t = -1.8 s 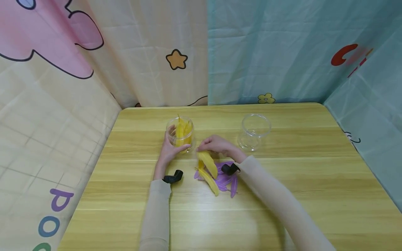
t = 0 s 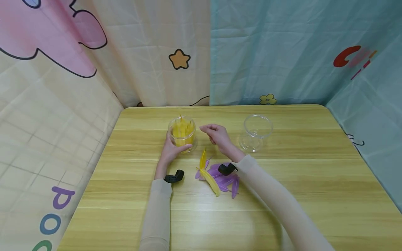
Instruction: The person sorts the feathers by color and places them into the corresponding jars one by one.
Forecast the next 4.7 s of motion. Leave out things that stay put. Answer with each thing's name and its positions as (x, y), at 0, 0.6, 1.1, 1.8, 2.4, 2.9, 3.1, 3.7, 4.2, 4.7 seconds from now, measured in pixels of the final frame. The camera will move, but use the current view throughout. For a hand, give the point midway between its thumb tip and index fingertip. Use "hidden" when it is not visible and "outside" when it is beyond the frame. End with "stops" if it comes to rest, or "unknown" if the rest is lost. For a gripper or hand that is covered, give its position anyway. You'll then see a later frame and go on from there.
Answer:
yellow feather: (211, 182) (211, 182) (211, 182) (209, 174) (197, 147) (193, 120) (193, 118) hidden hidden hidden
right hand: (198, 128) (197, 165) (197, 171) (196, 162) (192, 133) (198, 106) (197, 105) (197, 117) (202, 142) (203, 146)

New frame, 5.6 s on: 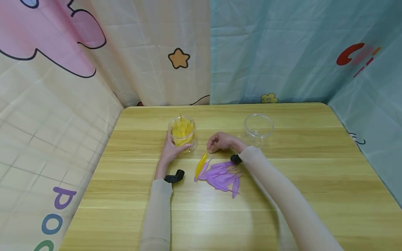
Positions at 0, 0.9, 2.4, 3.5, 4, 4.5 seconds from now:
yellow feather: (201, 165) (200, 167) (189, 132) hidden hidden hidden
right hand: (208, 152) (210, 155) (201, 129) (245, 123) (267, 125) (274, 118)

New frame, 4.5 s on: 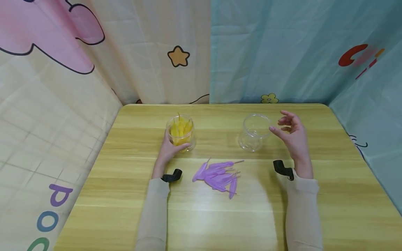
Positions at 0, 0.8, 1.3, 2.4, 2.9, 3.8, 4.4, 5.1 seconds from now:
purple feather: (200, 172) (200, 172) (200, 172) (200, 172) hidden hidden (223, 142) (254, 114)
left hand: (179, 134) (179, 133) (179, 134) (186, 140) (209, 162) (206, 162) (228, 125) (253, 100)
right hand: (274, 120) (261, 130) (257, 131) stops

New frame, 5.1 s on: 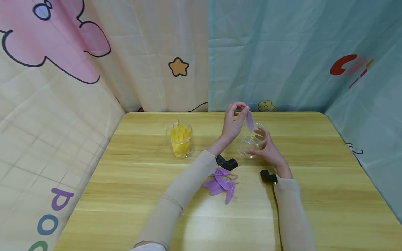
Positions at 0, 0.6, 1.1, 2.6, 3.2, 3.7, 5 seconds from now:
purple feather: (250, 121) (244, 146) (244, 146) (244, 146) (244, 146) hidden hidden
purple feather: hidden hidden hidden (225, 172) (250, 127) (245, 146) hidden
left hand: (247, 108) (240, 125) (236, 159) (244, 162) (249, 114) (244, 124) (233, 176)

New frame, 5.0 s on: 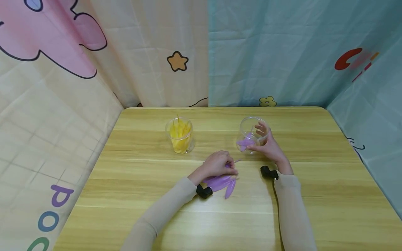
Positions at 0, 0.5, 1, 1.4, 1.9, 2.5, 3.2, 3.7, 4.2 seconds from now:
purple feather: hidden (223, 179) (227, 181) (247, 134) (251, 130) hidden hidden hidden hidden
left hand: (234, 173) (238, 171) (240, 155) (243, 123) (248, 121) (236, 138) (224, 186) (225, 196) (226, 196)

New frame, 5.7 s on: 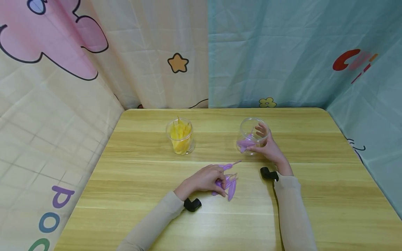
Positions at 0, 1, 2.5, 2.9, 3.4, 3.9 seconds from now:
purple feather: (219, 184) (219, 184) (242, 121) (243, 127) (246, 141) hidden
left hand: (223, 194) (224, 193) (235, 106) (239, 111) (235, 132) (238, 164)

